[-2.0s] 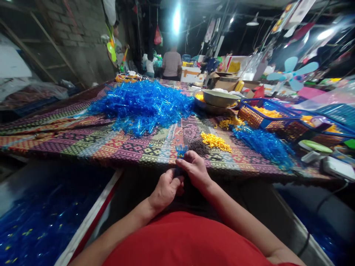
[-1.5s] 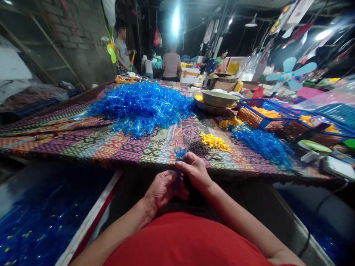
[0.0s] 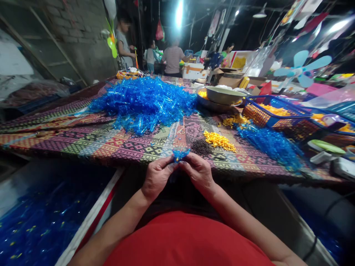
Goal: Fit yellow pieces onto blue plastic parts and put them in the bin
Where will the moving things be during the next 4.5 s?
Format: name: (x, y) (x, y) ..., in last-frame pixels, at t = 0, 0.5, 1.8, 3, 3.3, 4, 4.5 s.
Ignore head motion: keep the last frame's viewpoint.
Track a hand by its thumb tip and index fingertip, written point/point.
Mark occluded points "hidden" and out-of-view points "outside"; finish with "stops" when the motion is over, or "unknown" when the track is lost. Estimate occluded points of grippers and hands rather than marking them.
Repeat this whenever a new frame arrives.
blue plastic shell with yellow insert: (177, 159) (178, 160) (178, 180) (172, 161) (173, 160) (176, 160) (183, 161)
translucent blue plastic half shell: (181, 157) (181, 158) (180, 179) (174, 161) (175, 161) (179, 158) (186, 159)
left hand: (178, 165)/(180, 156) (180, 166)/(183, 156) (181, 173)/(185, 182) (174, 165)/(172, 155) (177, 161)/(175, 150) (177, 170)/(181, 169) (183, 172)/(183, 158)
right hand: (181, 162)/(178, 162) (182, 162)/(181, 168) (180, 158)/(181, 162) (184, 168)/(181, 164) (182, 170)/(180, 170) (188, 168)/(189, 145) (189, 163)/(190, 151)

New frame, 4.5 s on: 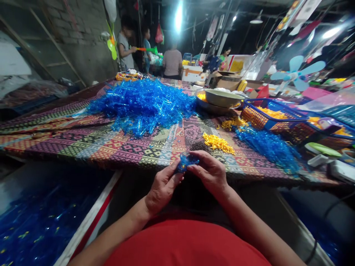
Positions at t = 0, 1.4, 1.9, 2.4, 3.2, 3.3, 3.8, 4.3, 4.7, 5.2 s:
blue plastic shell with yellow insert: (183, 164) (171, 171) (171, 170) (176, 169) (175, 165) (175, 165) (176, 164) (177, 164) (175, 168) (171, 180)
translucent blue plastic half shell: (185, 163) (190, 155) (182, 151) stops
left hand: (182, 176)/(183, 161) (171, 166)/(174, 166) (173, 166)/(177, 164) (178, 168)/(182, 164) (180, 170)/(182, 166) (179, 171)/(182, 167) (178, 171)/(182, 167) (178, 167)/(181, 165) (177, 166)/(179, 168) (178, 169)/(180, 169)
right hand: (188, 166)/(189, 154) (185, 149)/(186, 142) (179, 160)/(179, 160) (180, 165)/(182, 169) (182, 163)/(182, 166) (181, 163)/(181, 165) (182, 163)/(181, 166) (183, 164)/(181, 165) (181, 165)/(180, 166) (181, 167)/(178, 169)

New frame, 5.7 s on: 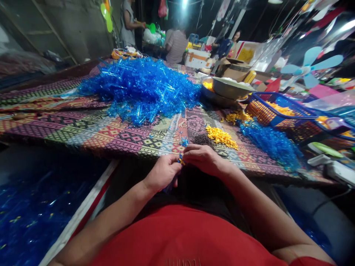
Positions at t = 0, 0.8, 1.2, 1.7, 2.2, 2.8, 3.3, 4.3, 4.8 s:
blue plastic shell with yellow insert: (177, 167) (178, 163) (180, 159) (178, 167) (171, 151) (173, 164) (181, 162) (184, 154) (184, 154)
translucent blue plastic half shell: (185, 142) (185, 142) (185, 142) (185, 142) (185, 142) (185, 143) (193, 155) (189, 152) (189, 151)
left hand: (183, 166)/(183, 168) (182, 161)/(184, 162) (182, 160)/(184, 159) (184, 159)/(188, 156) (174, 156)/(177, 158) (177, 158)/(175, 155) (187, 160)/(188, 152) (188, 162)/(192, 153) (185, 160)/(191, 157)
right hand: (186, 160)/(185, 165) (186, 160)/(185, 162) (187, 159)/(184, 159) (188, 158)/(182, 156) (174, 155)/(171, 155) (189, 146)/(189, 145) (196, 155)/(191, 151) (189, 159)/(190, 158) (188, 157)/(189, 162)

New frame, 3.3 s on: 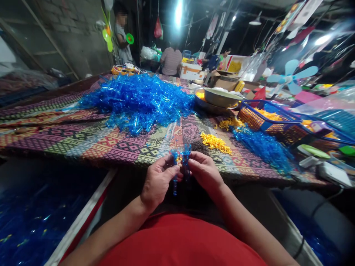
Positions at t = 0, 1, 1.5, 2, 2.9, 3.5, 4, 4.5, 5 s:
blue plastic shell with yellow insert: (175, 168) (178, 161) (178, 161) (177, 162) (177, 162) (177, 176) (179, 173) (180, 171) (181, 171)
translucent blue plastic half shell: (186, 162) (182, 159) (182, 158) (181, 159) (180, 158) (178, 175) (180, 171) (182, 170) (183, 171)
left hand: (181, 166)/(182, 158) (181, 168)/(185, 159) (178, 167)/(184, 163) (179, 169)/(183, 163) (175, 164)/(177, 153) (179, 171)/(184, 170) (182, 179)/(181, 176) (175, 181)/(178, 181) (175, 180)/(175, 186)
right hand: (189, 161)/(184, 157) (182, 166)/(184, 165) (181, 164)/(183, 168) (179, 165)/(183, 170) (176, 165)/(176, 163) (179, 156)/(179, 159) (179, 158)/(176, 160) (190, 151)/(187, 157) (192, 152)/(187, 159)

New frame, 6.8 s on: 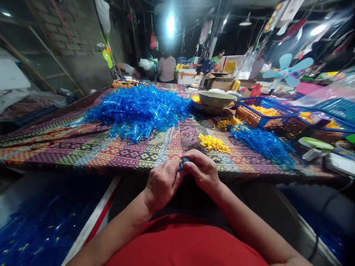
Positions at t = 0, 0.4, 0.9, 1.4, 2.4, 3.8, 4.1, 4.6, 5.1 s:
blue plastic shell with yellow insert: (183, 164) (179, 172) (176, 172) (165, 165) (178, 175) (173, 172) stops
translucent blue plastic half shell: (184, 163) (180, 171) (177, 172) (166, 165) (179, 175) (175, 170) (174, 173) stops
left hand: (181, 173)/(182, 164) (175, 179)/(175, 174) (173, 175)/(173, 172) (171, 172)/(171, 161) (178, 182)/(182, 177) (172, 178)/(174, 168) (177, 183)/(176, 164) (176, 180)/(179, 169) (174, 179)/(177, 180)
right hand: (185, 163)/(182, 160) (182, 175)/(179, 168) (177, 177)/(177, 170) (183, 174)/(178, 168) (176, 172)/(176, 169) (179, 175)/(176, 170) (179, 175)/(176, 168) (178, 176)/(173, 161) (177, 180)/(171, 162)

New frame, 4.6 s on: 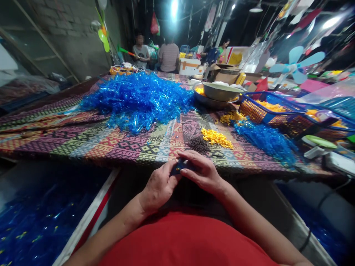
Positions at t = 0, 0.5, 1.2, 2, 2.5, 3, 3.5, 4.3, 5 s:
blue plastic shell with yellow insert: (179, 167) (178, 169) (181, 176) (184, 168) (177, 167) hidden hidden hidden hidden
translucent blue plastic half shell: (180, 166) (179, 168) (183, 176) (185, 168) (178, 166) hidden hidden hidden hidden
left hand: (179, 174)/(182, 163) (177, 174)/(180, 175) (178, 182)/(183, 173) (179, 177)/(181, 161) (174, 175)/(176, 164) (55, 183)/(50, 178) (113, 128)/(111, 122) (128, 114)/(126, 111) (128, 115)/(127, 115)
right hand: (183, 171)/(178, 155) (182, 175)/(175, 156) (185, 185)/(183, 166) (187, 175)/(183, 160) (181, 172)/(176, 157) (193, 149)/(191, 143) (182, 153)/(181, 152) (150, 144)/(147, 145) (151, 145)/(149, 145)

